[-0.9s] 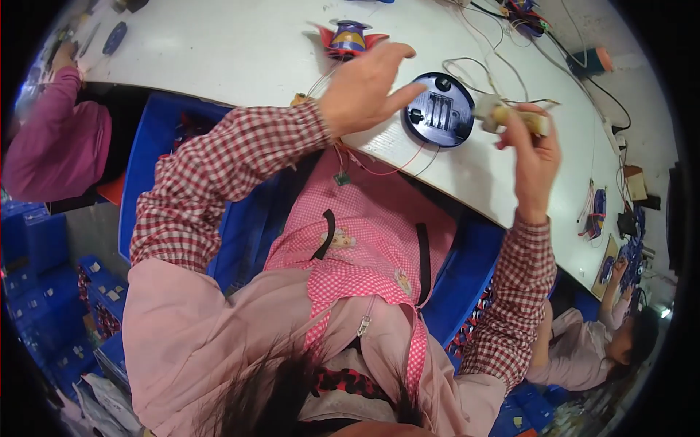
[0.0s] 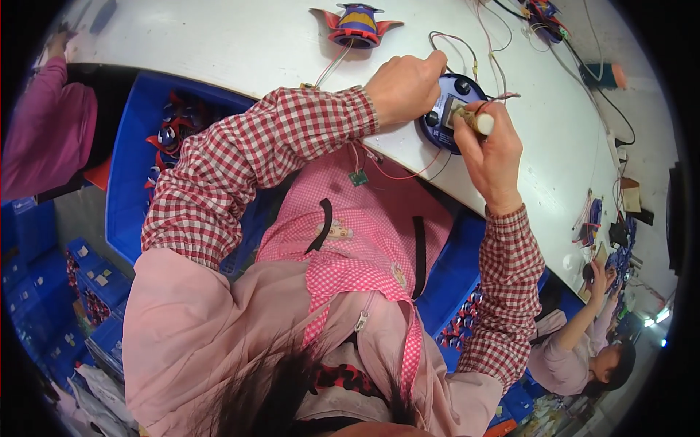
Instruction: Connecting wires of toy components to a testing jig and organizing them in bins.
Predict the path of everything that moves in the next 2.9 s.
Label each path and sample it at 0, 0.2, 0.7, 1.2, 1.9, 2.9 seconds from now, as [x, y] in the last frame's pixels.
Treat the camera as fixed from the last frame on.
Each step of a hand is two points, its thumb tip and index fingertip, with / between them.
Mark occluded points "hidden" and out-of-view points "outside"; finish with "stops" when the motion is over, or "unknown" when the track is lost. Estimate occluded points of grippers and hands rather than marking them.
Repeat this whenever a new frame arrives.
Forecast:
beige test jig plug with cylindrical handle: [471, 118] [467, 113] [454, 141] stops
round blue toy base: [452, 113] [450, 115] [447, 137] stops
left hand: [432, 81]/[434, 69] [435, 82]/[435, 70] [289, 169]/[276, 147] [308, 156]/[318, 151] [310, 103]/[314, 84] [306, 154]/[312, 147]
right hand: [458, 122]/[474, 112] [454, 115]/[468, 104] [346, 206]/[373, 178] [364, 174]/[349, 171] [376, 181]/[348, 181] [367, 176]/[343, 177]

